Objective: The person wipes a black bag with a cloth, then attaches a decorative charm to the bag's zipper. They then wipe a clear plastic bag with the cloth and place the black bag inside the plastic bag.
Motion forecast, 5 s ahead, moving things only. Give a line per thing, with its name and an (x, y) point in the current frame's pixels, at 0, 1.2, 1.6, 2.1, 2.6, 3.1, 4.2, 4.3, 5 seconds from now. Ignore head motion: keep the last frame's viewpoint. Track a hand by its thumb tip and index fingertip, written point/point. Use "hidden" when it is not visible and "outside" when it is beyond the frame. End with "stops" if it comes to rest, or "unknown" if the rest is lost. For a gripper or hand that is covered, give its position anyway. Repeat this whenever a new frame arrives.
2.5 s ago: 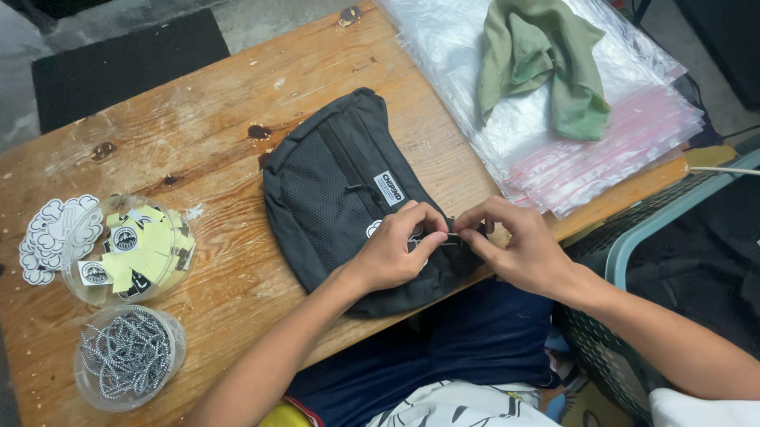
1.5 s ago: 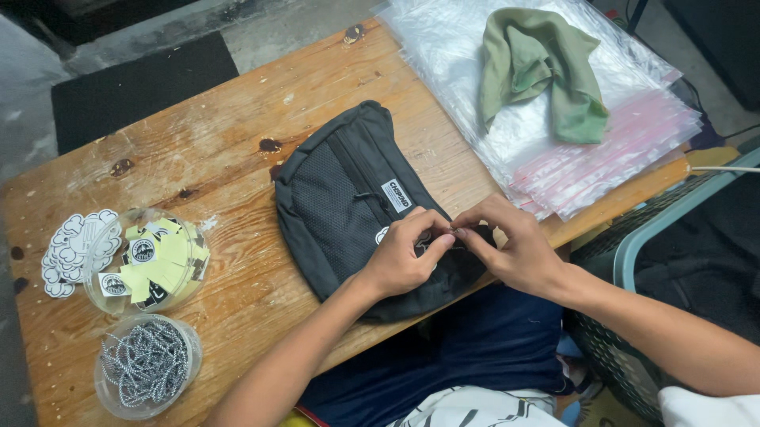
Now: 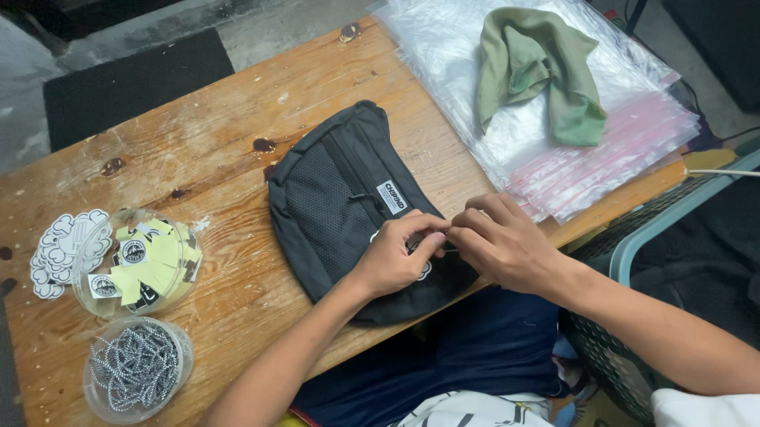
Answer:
skull-and-crossbones charm with ball chain: (404, 253) (409, 254) (412, 252) (411, 252) (409, 254) (401, 247) (407, 253) (407, 253) (392, 264)
left hand: (440, 236)/(458, 234) (439, 236)/(440, 245) (445, 240)/(448, 238) (441, 236)/(445, 237) (442, 237)/(443, 241) (442, 237)/(440, 241) (437, 234)/(436, 241) (434, 235)/(435, 242) (429, 282)/(440, 280)
right hand: (454, 237)/(451, 233) (452, 248)/(458, 251) (454, 235)/(457, 243) (448, 239)/(456, 239) (447, 243)/(453, 245) (449, 243)/(456, 241) (451, 239)/(456, 242) (453, 243)/(460, 244) (431, 201)/(436, 195)

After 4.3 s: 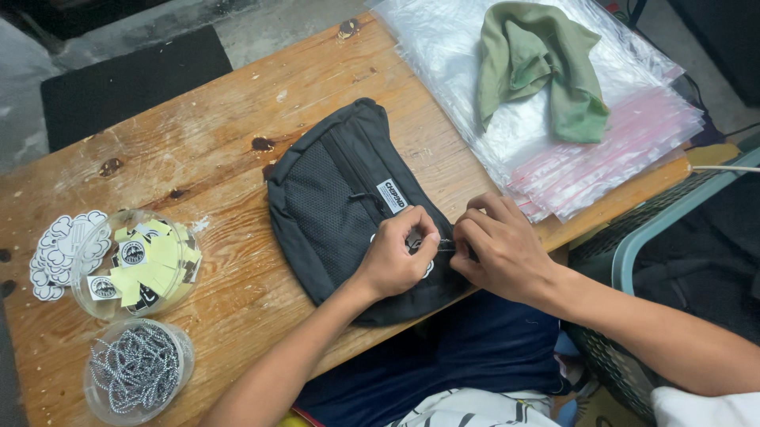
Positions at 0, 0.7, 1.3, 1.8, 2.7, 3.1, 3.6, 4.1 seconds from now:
black zippered bag: (359, 209) (356, 214) (372, 230) (499, 262) (755, 361) (714, 299) stops
skull-and-crossbones charm with ball chain: (407, 251) (392, 264) (392, 264) (407, 269) (666, 311) (656, 310) stops
green cloth: (540, 63) (540, 63) (540, 63) (540, 63) (540, 63) (540, 63) (527, 52) (590, 38)
clear plastic zip bag: hidden hidden hidden hidden hidden hidden (537, 89) (490, 86)
left hand: (435, 234)/(436, 240) (430, 281)/(440, 279) (408, 362)/(409, 317) (355, 285)/(349, 264) (654, 306)/(648, 274) (660, 238)/(650, 230) (516, 158)/(512, 150) (472, 155)/(465, 155)
right hand: (454, 241)/(461, 243) (431, 200)/(436, 193) (364, 139)/(373, 117) (577, 203)/(616, 220) outside (702, 260)/(735, 265) (529, 69)/(528, 53) (620, 18)/outside

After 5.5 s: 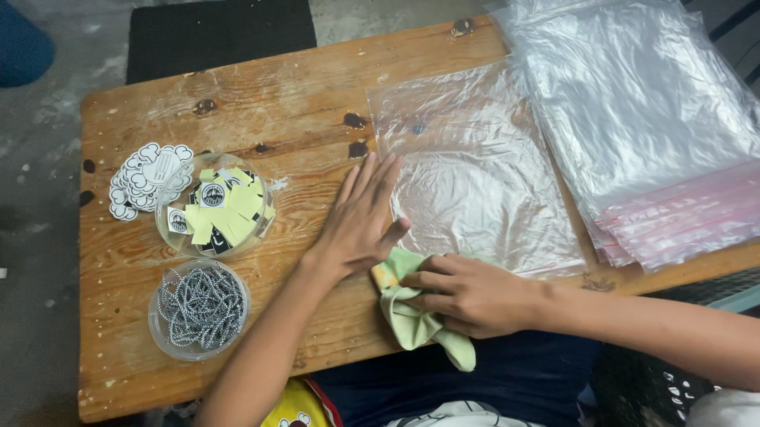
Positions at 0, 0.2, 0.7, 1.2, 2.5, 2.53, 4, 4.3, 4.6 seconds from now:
green cloth: (418, 306) (422, 257) (390, 79) (418, 199) (457, 177) (452, 204) (488, 135) (446, 190) (421, 277)
clear plastic zip bag: (475, 172) (471, 175) (475, 181) (460, 189) (459, 195) (455, 195) (459, 198) (450, 196) (453, 177)
left hand: (414, 228)/(401, 160) (422, 276)/(394, 169) (421, 278)/(400, 181) (412, 300)/(384, 202) (408, 300)/(385, 201) (408, 301)/(385, 202) (397, 210)/(386, 200) (372, 203)/(368, 169) (382, 216)/(372, 168)
right hand: (434, 309)/(408, 303) (428, 265)/(419, 253) (393, 87)/(401, 79) (414, 209)/(400, 189) (456, 183)/(459, 162) (454, 205)/(453, 184) (490, 149)/(494, 127) (417, 219)/(401, 192) (392, 311)/(368, 295)

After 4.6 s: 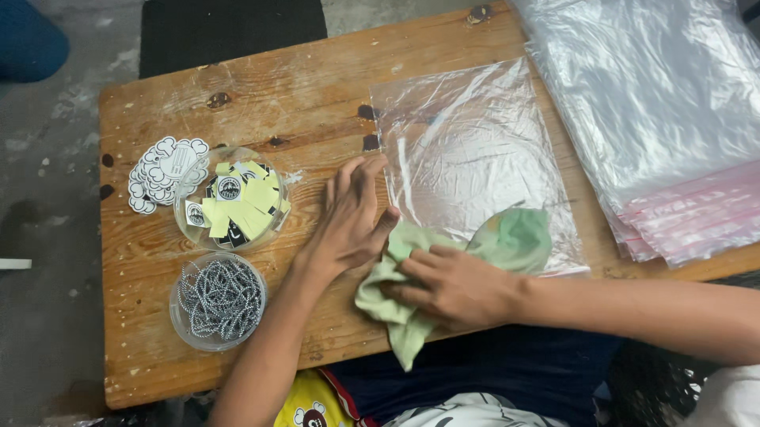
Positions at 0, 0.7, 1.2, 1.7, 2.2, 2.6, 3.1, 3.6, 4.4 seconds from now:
green cloth: (439, 273) (437, 148) (526, 111) (508, 264) (476, 203) (440, 203) (430, 135) (528, 130) (479, 136)
clear plastic zip bag: (473, 172) (478, 186) (477, 191) (467, 188) (469, 188) (470, 187) (478, 187) (472, 191) (473, 193)
left hand: (401, 211)/(388, 162) (402, 221)/(390, 181) (402, 220)/(393, 182) (400, 221)/(393, 184) (397, 205)/(393, 184) (410, 215)/(390, 166) (404, 222)/(391, 178) (403, 224)/(395, 179) (401, 212)/(396, 183)
right hand: (410, 307)/(386, 291) (410, 186)/(397, 165) (523, 133)/(533, 120) (514, 283)/(501, 259) (447, 232)/(446, 213) (413, 229)/(396, 207) (403, 158)/(400, 143) (531, 151)/(537, 140) (482, 166)/(482, 142)

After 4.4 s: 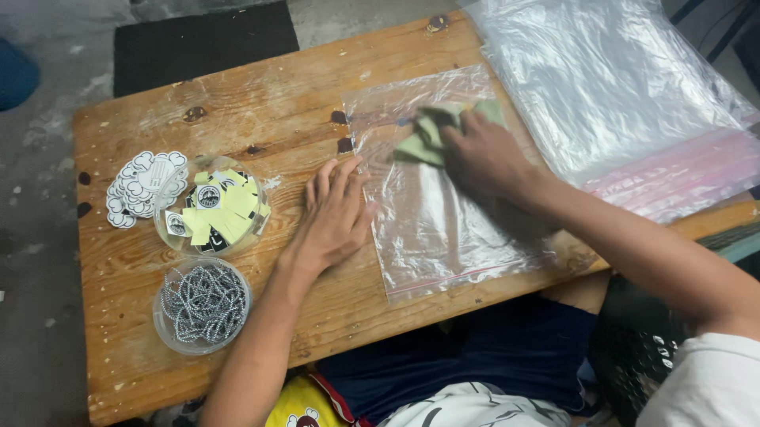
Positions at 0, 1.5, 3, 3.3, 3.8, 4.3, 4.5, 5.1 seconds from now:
green cloth: (445, 133) (496, 293) (629, 105) (629, 105) (616, 127) (500, 75) (375, 162) (376, 307)
clear plastic zip bag: (442, 184) (451, 186) (430, 183) (438, 183) (437, 180) (430, 184) (428, 180) (425, 171)
left hand: (376, 206)/(370, 180) (392, 220)/(393, 178) (361, 153)/(334, 115) (370, 195)/(364, 162) (375, 190)/(369, 158) (366, 200)/(365, 160) (350, 219)/(352, 168) (344, 201)/(348, 164)
right hand: (451, 161)/(448, 138) (510, 319)/(484, 293) (467, 113)/(470, 118) (490, 123)/(503, 127) (643, 113)/(611, 85) (496, 64)/(502, 47) (409, 184)/(386, 129) (401, 313)/(368, 303)

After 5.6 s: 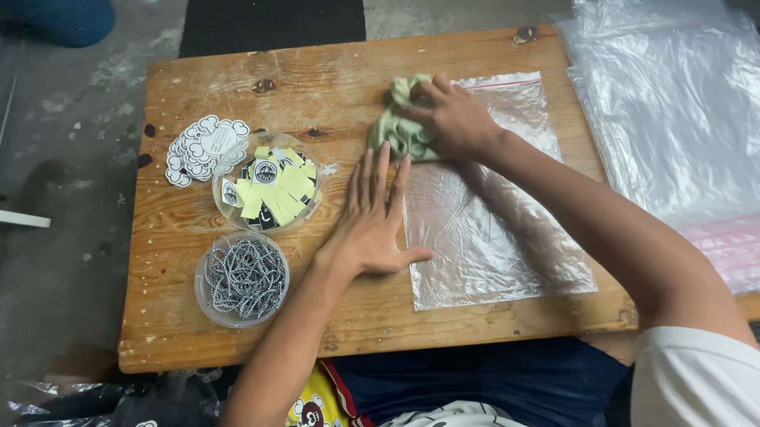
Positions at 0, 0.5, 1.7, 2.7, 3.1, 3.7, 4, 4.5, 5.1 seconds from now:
green cloth: (410, 121) (434, 129) (505, 122) (409, 191) (427, 211) (528, 119) (509, 310) (548, 200) (478, 183)
left hand: (435, 256)/(406, 156) (437, 262)/(414, 157) (432, 253)/(426, 172) (417, 213)/(393, 138) (423, 219)/(401, 149) (431, 218)/(424, 173) (431, 222)/(424, 177) (431, 221)/(422, 179) (422, 204)/(419, 163)
right hand: (414, 139)/(392, 110) (457, 155)/(435, 120) (503, 136)/(506, 88) (424, 200)/(392, 160) (437, 208)/(400, 179) (531, 132)/(537, 93) (512, 297)/(491, 263) (559, 209)/(546, 165) (494, 187)/(474, 145)

